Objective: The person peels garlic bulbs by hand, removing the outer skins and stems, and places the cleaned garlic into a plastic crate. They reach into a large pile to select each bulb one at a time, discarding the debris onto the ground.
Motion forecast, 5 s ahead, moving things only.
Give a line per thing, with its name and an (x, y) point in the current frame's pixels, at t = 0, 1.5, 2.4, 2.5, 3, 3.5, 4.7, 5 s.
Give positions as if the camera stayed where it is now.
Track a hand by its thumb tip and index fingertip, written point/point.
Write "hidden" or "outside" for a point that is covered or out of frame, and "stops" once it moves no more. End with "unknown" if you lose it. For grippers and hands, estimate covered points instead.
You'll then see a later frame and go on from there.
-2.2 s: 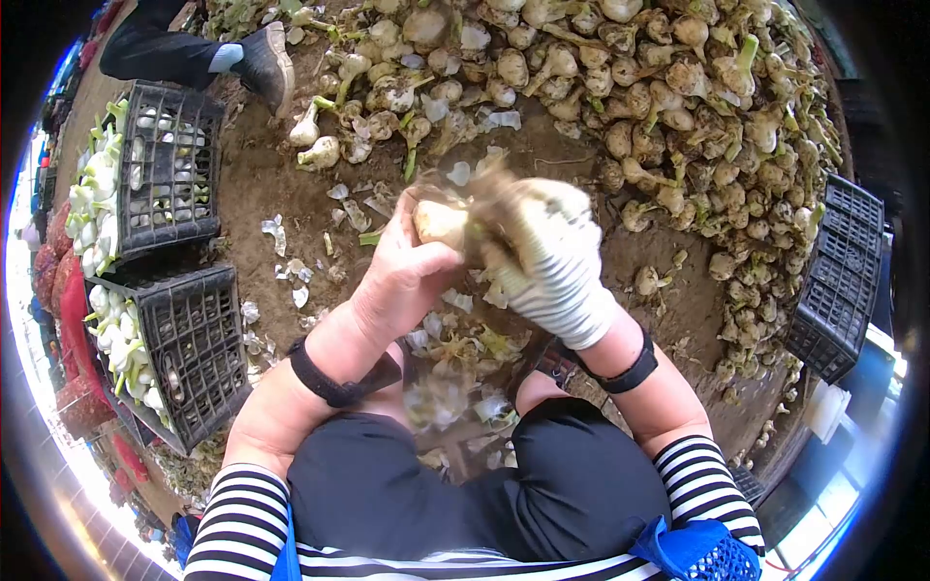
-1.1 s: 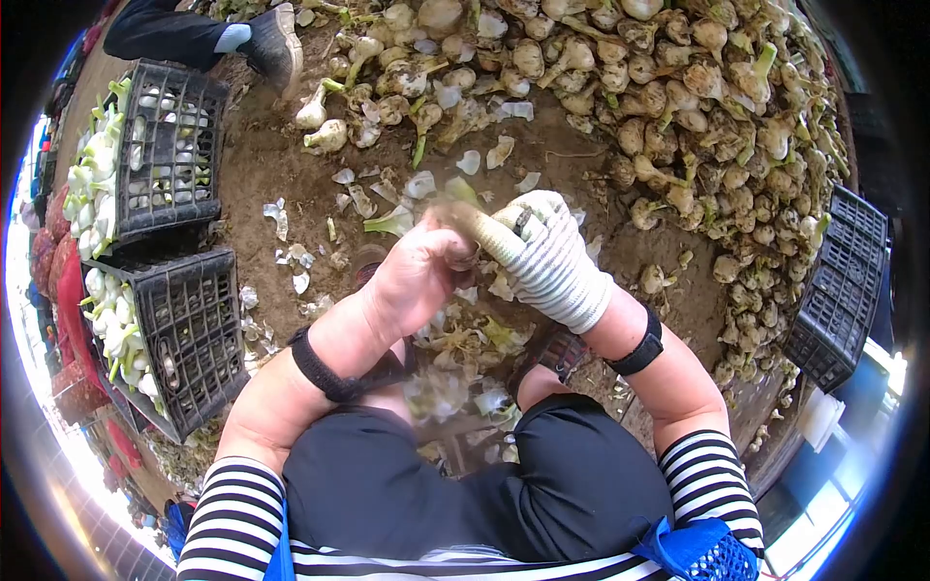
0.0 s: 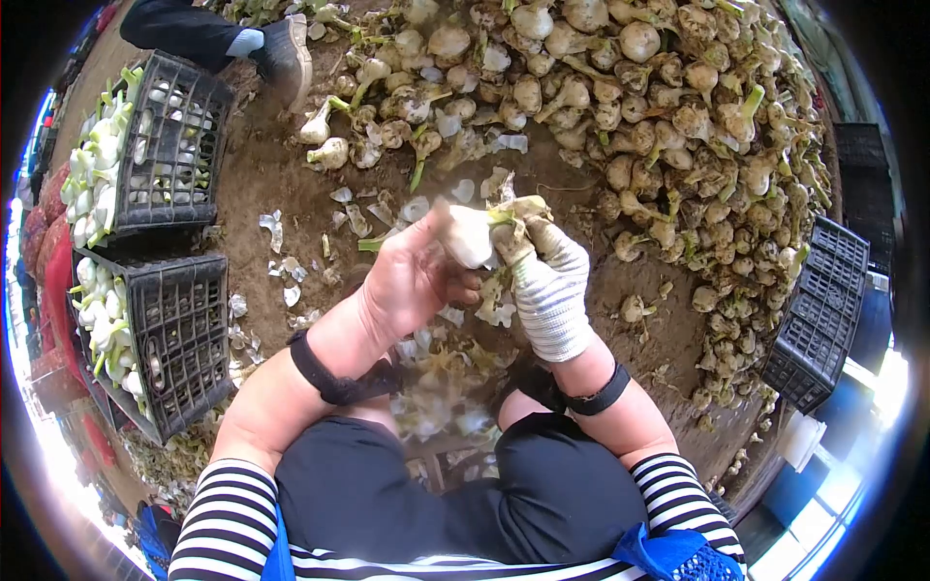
garlic bulb with green stem: (469, 235) (473, 222) (467, 225) (480, 242) (394, 190) hidden hidden hidden
small garlic bulb with thin stem: (634, 308) (634, 308) (634, 308) (634, 308) (634, 308) (636, 310) (445, 255) (448, 254)
left hand: (436, 212)/(471, 226) (452, 245)/(469, 220) (438, 256)/(487, 238) (446, 266)/(486, 249) (352, 193)/(376, 174) (126, 288)/(137, 272) (461, 283)/(458, 219) (457, 281)/(460, 218)
right hand: (505, 226)/(495, 213) (498, 240)/(518, 194) (484, 253)/(504, 248) (502, 217)/(520, 230) (535, 226)/(552, 189) (640, 308)/(647, 308) (485, 263)/(455, 211) (477, 265)/(452, 215)

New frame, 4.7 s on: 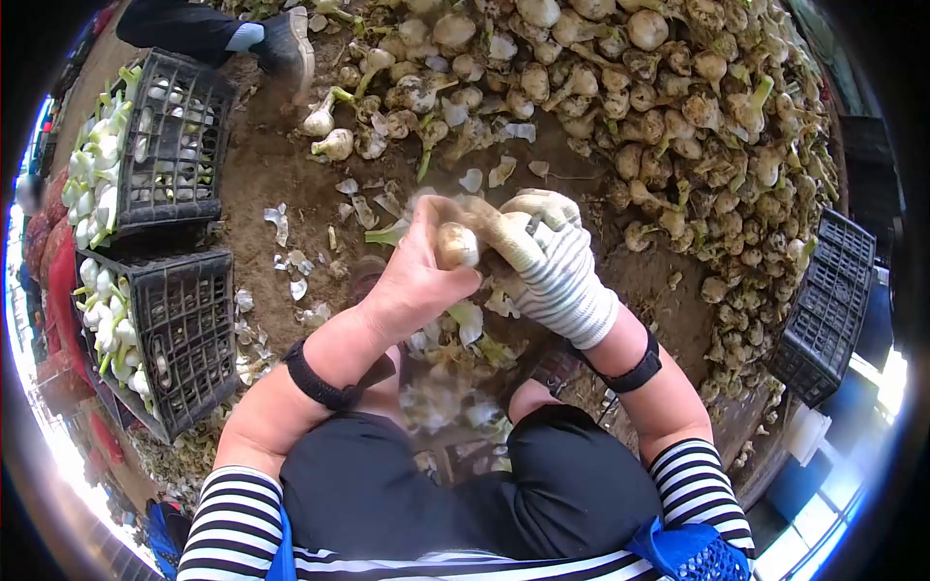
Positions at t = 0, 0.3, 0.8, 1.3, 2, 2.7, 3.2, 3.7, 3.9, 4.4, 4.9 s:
small garlic bulb with thin stem: (456, 245) (458, 245) (460, 225) (480, 219) (497, 238) (481, 238) (506, 234) (501, 222) (533, 243) (475, 202) (498, 208)
left hand: (473, 274)/(469, 208) (468, 272)/(470, 207) (483, 232)/(466, 209) (493, 227)/(474, 199) (470, 244)/(473, 221) (461, 242)/(468, 217) (459, 243)/(465, 223) (463, 259)/(501, 254) (477, 263)/(503, 260) (406, 190)/(411, 181) (433, 196)/(467, 195)
right hand: (497, 253)/(467, 201) (488, 255)/(463, 204) (495, 243)/(474, 192) (512, 204)/(498, 201) (527, 204)/(537, 185) (493, 226)/(501, 221) (534, 201)/(549, 192) (506, 243)/(516, 236) (535, 201)/(539, 204) (556, 222)/(538, 227) (531, 203)/(524, 191)

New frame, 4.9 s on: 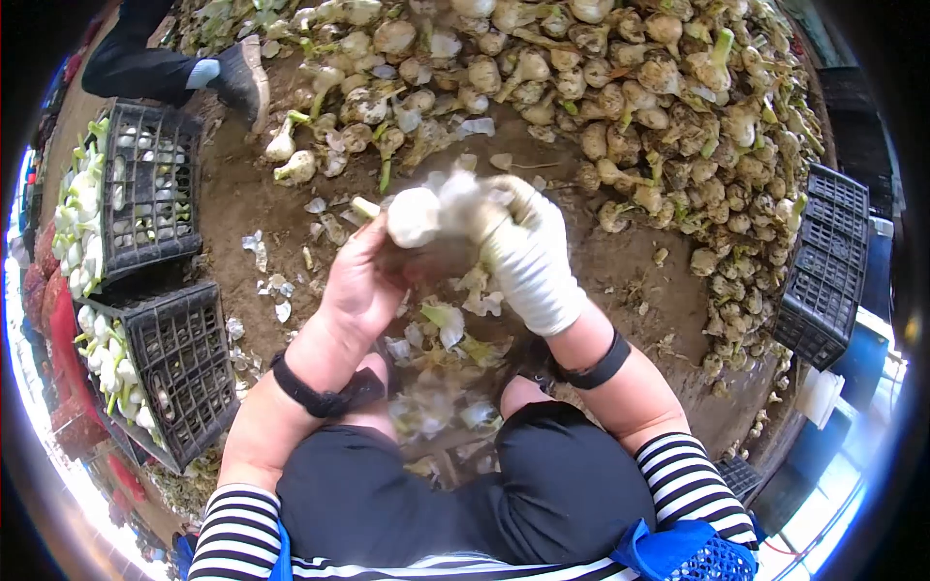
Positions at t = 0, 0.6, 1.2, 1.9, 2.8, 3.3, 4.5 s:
small garlic bulb with thin stem: (413, 216) (370, 249) (409, 268) (406, 263) (398, 288) (398, 286) (401, 294)
large garlic bulb with dirty skin: (613, 218) (618, 219) (434, 245) (427, 245) (419, 238) (424, 235) (411, 235)
left hand: (376, 209)/(411, 202) (338, 210)/(362, 209) (455, 285)/(431, 203) (446, 274)/(427, 217) (389, 217)/(434, 217) (413, 252)/(425, 209) (412, 269)/(415, 207)
right hand: (465, 202)/(460, 191) (629, 224)/(648, 208) (495, 199)/(502, 132) (458, 253)/(426, 200) (458, 235)/(447, 225) (485, 203)/(467, 207) (481, 204)/(499, 154)

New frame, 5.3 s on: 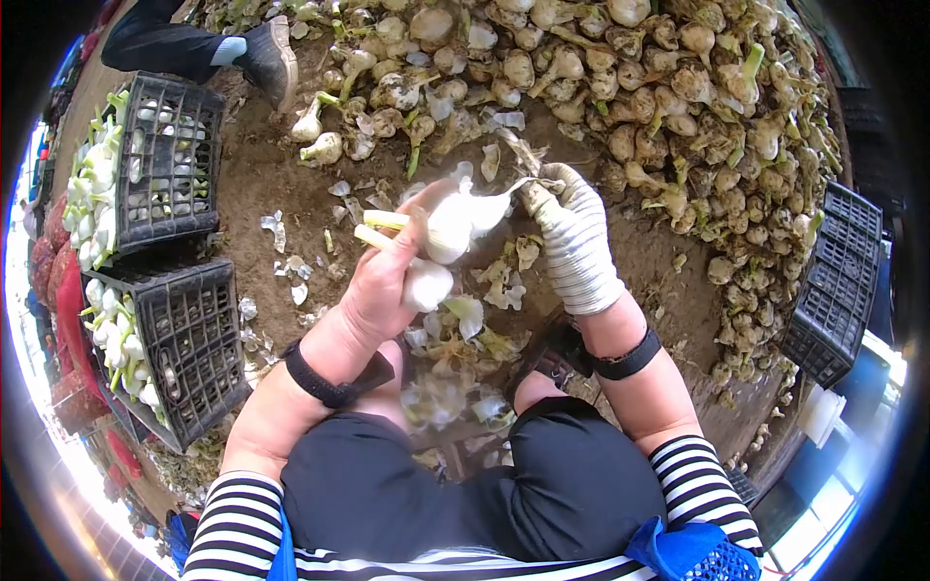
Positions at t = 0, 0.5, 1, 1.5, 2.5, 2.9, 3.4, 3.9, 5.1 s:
small garlic bulb with thin stem: (426, 283) (422, 264) (412, 269) (418, 265) (428, 277) (422, 271) (425, 270) (415, 264) hidden
left hand: (419, 213)/(449, 185) (413, 205)/(437, 184) (402, 204)/(432, 186) (415, 208)/(426, 168) (430, 236)/(445, 206) (422, 225)/(431, 190) (422, 226)/(429, 184) (406, 202)/(432, 172) (151, 354)/(110, 341)
right hand: (521, 181)/(517, 176) (509, 194)/(502, 186) (511, 190)/(504, 184) (527, 173)/(511, 175) (489, 222)/(498, 214) (519, 184)/(504, 191) (482, 224)/(484, 222) (487, 203)/(481, 179) (536, 221)/(547, 202)

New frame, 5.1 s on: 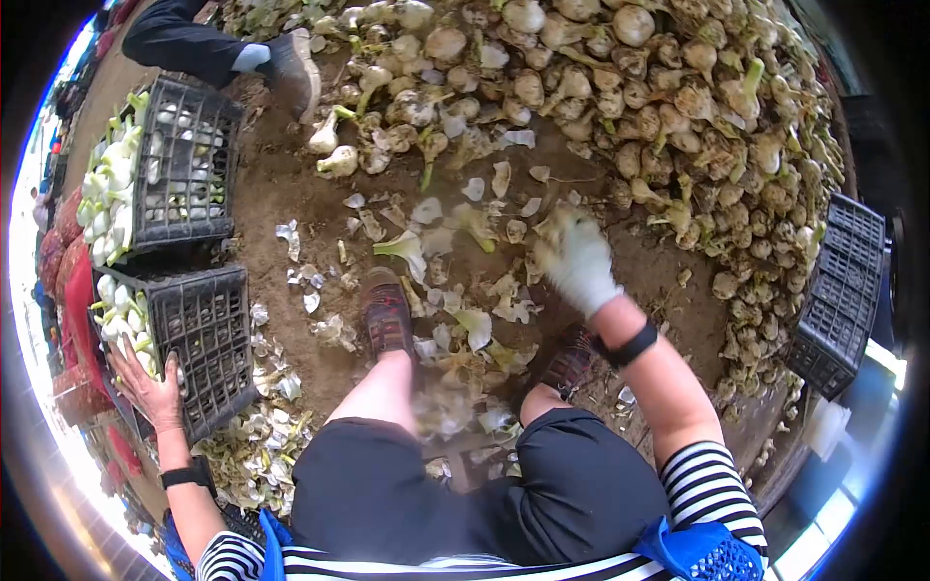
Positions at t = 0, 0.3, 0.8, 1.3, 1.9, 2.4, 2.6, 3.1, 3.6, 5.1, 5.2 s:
brown garlic bulb with dry stem: hidden hidden (617, 182) (478, 244) (475, 250) (468, 258) (468, 252) (460, 252) (482, 228) hidden hidden
left hand: (162, 352)/(121, 336) (376, 241)/(363, 193) (480, 316)/(473, 285) (497, 271)/(484, 203) (494, 281)/(482, 220) (496, 289)/(500, 243) (491, 276)/(488, 230) (467, 242)/(477, 241) (498, 256)/(477, 203) (283, 266)/(281, 223) (351, 258)/(347, 218)
right hand: (544, 237)/(554, 218) (451, 329)/(453, 308) (605, 206)/(603, 187) (563, 216)/(571, 175) (512, 262)/(485, 218) (498, 269)/(468, 225) (497, 265)/(468, 220) (501, 264)/(472, 222) (509, 214)/(494, 206) (525, 262)/(528, 224) (484, 317)/(482, 295)

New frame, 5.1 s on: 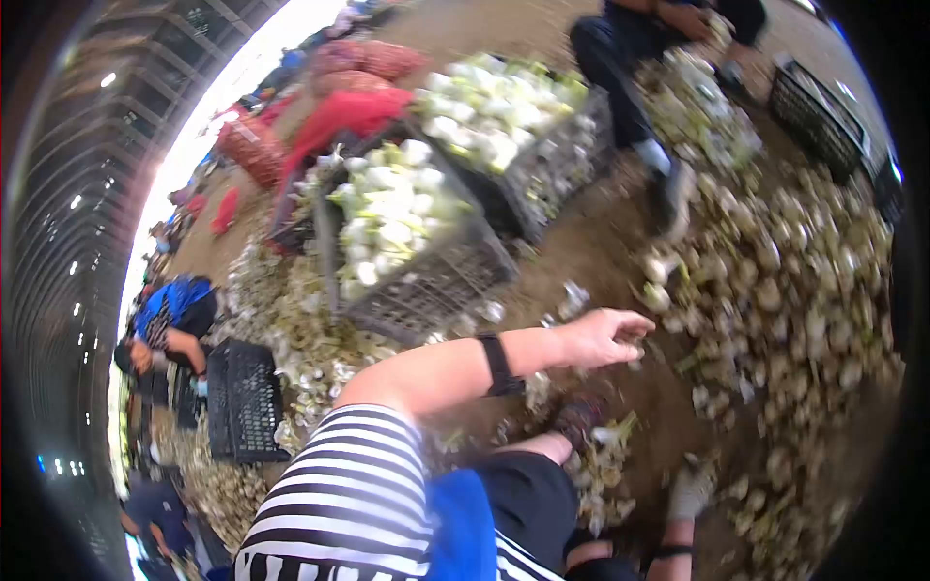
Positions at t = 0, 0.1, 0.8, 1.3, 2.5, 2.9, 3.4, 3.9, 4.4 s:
small garlic bulb with long stem: hidden hidden (711, 453) (703, 444) (719, 428) (720, 424) (705, 434) (718, 434) (728, 432)
left hand: (632, 349)/(645, 321) (650, 381)/(660, 353) (698, 481)/(732, 429) (697, 464)/(722, 434) (720, 450)/(722, 420) (720, 414)/(714, 424) (710, 446)/(721, 424) (719, 451)/(738, 419) (717, 425)/(732, 413)
right hand: (685, 466)/(708, 446) (644, 476)/(652, 463) (727, 450)/(724, 447) (718, 446)/(751, 420) (746, 442)/(746, 420) (737, 436)/(732, 427) (719, 447)/(725, 437) (721, 447)/(724, 439) (750, 439)/(740, 431)

